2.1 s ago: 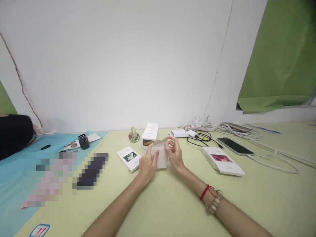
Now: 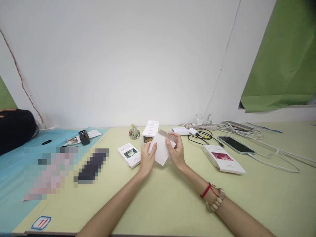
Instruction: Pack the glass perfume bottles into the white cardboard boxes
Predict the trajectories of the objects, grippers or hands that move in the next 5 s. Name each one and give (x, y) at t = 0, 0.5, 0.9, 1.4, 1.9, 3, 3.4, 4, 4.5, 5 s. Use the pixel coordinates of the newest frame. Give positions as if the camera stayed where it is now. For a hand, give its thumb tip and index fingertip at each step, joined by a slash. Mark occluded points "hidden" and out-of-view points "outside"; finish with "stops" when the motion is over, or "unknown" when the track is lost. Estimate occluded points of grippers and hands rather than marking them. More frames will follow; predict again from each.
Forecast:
white cardboard insert: (161, 147) (162, 146) (161, 149) (158, 144) (156, 143) (164, 146) (167, 145) (167, 146) (167, 146) (170, 141)
white perfume box with green picture: (130, 155) (130, 155) (130, 155) (130, 155) (130, 155) (130, 155) (130, 155) (131, 149) (140, 146) (151, 158)
left hand: (155, 144)/(155, 142) (152, 141)/(154, 143) (150, 141)/(155, 144) (149, 141)/(151, 142) (149, 143)/(148, 138) (152, 143)/(156, 145) (151, 162)/(149, 140) (129, 164)/(136, 148) (139, 139)/(140, 139) (146, 137)/(148, 140)
right hand: (167, 140)/(169, 135) (166, 139)/(164, 136) (160, 143)/(161, 139) (166, 142)/(166, 137) (162, 146)/(161, 140) (161, 144)/(172, 129) (170, 136)/(176, 131) (171, 136)/(174, 133) (171, 136)/(173, 133) (178, 131)/(174, 132)

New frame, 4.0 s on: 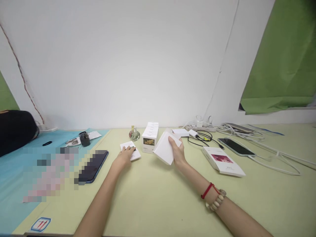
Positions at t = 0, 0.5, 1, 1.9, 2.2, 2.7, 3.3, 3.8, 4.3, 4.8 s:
white cardboard insert: (167, 147) (167, 147) (170, 142) (172, 138) (175, 132) (167, 133) (166, 138) (161, 145) (160, 142) (158, 142)
white perfume box with green picture: (130, 151) (140, 147) (150, 160) (158, 159) (163, 160) (165, 166) (160, 162) (161, 162) (161, 159) (159, 158)
left hand: (129, 165)/(136, 149) (138, 140)/(140, 141) (146, 138)/(148, 142) (162, 158)/(155, 144) (154, 148)/(152, 142) (156, 148)/(158, 151) (158, 151)/(150, 145) (158, 154)/(150, 144) (156, 154)/(153, 143) (154, 152)/(155, 148)
right hand: (170, 137)/(173, 134) (170, 137)/(173, 135) (177, 133)/(174, 134) (177, 135)/(175, 133) (178, 132)/(177, 130) (172, 136)/(179, 127) (173, 140)/(175, 130) (166, 145)/(166, 139) (167, 140)/(167, 140) (166, 142)/(165, 142)

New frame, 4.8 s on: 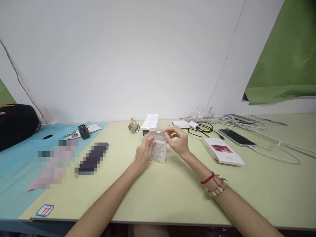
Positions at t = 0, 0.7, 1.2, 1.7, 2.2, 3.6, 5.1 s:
white perfume box with green picture: (158, 148) (154, 144) (149, 142) (113, 138) (112, 141) (118, 135) (153, 152)
green glass perfume bottle: (135, 127) (135, 127) (135, 127) (135, 127) (135, 127) (136, 148) (156, 137)
left hand: (153, 143)/(155, 140) (150, 141)/(151, 142) (139, 134)/(143, 133) (118, 135)/(122, 131) (111, 137)/(115, 135) (110, 128)/(117, 131) (153, 147)/(147, 137)
right hand: (165, 133)/(164, 133) (158, 142)/(157, 139) (159, 144)/(159, 136) (153, 155)/(154, 159) (131, 146)/(127, 137) (130, 156)/(137, 147) (153, 138)/(158, 128)

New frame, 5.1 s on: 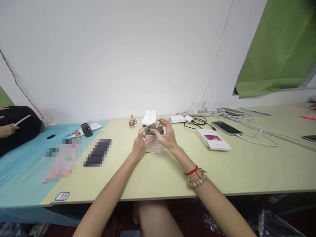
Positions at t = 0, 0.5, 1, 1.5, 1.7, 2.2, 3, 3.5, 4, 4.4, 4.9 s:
left hand: (153, 139)/(147, 131) (151, 137)/(149, 131) (151, 136)/(145, 129) (150, 137)/(147, 129) (149, 135)/(148, 131) (148, 135)/(151, 131) (148, 134)/(146, 126) (148, 135)/(146, 130) (146, 132)/(148, 131) (146, 133)/(148, 133) (151, 137)/(149, 133)
right hand: (153, 130)/(157, 121) (153, 132)/(152, 131) (157, 130)/(155, 128) (158, 127)/(157, 129) (160, 127)/(156, 128) (160, 127)/(157, 131) (161, 127)/(157, 127) (159, 130)/(158, 129) (155, 131)/(155, 132) (156, 127)/(155, 126) (154, 130)/(152, 128)

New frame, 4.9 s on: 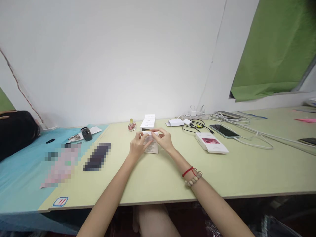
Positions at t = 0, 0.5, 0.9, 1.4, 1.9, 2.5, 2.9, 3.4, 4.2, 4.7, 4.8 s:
left hand: (150, 140)/(148, 136) (152, 140)/(148, 136) (152, 140)/(148, 138) (152, 140)/(147, 139) (151, 140)/(148, 138) (149, 140)/(148, 137) (149, 140)/(147, 135) (157, 149)/(151, 133) (152, 145)/(152, 133) (140, 137)/(143, 132) (139, 136)/(141, 132)
right hand: (153, 133)/(151, 132) (153, 132)/(152, 131) (153, 132)/(151, 133) (153, 133)/(151, 133) (154, 134)/(151, 134) (153, 135)/(151, 134) (154, 134)/(152, 136) (154, 132)/(151, 136) (153, 141)/(149, 141) (151, 153)/(149, 140) (151, 152)/(151, 141)

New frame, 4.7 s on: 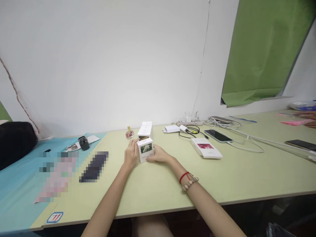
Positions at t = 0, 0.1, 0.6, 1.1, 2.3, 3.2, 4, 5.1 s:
white perfume box with green picture: (146, 150) (145, 149) (143, 145) stops
white perfume box with pink picture: (206, 148) (206, 148) (206, 148) (206, 148) (206, 148) (204, 150) (166, 165) (116, 161)
left hand: (137, 144)/(140, 140) (136, 144)/(137, 140) (142, 148)/(136, 142) (143, 150)/(138, 144) (140, 154)/(138, 151) (140, 154)/(138, 152) (138, 168)/(139, 161) (129, 165)/(130, 160)
right hand: (148, 160)/(146, 148) (148, 159)/(148, 149) (149, 153)/(149, 143) (149, 151)/(151, 141) (158, 138)/(158, 138) (191, 148)/(195, 143) (160, 175)/(156, 163) (169, 142)/(175, 136)

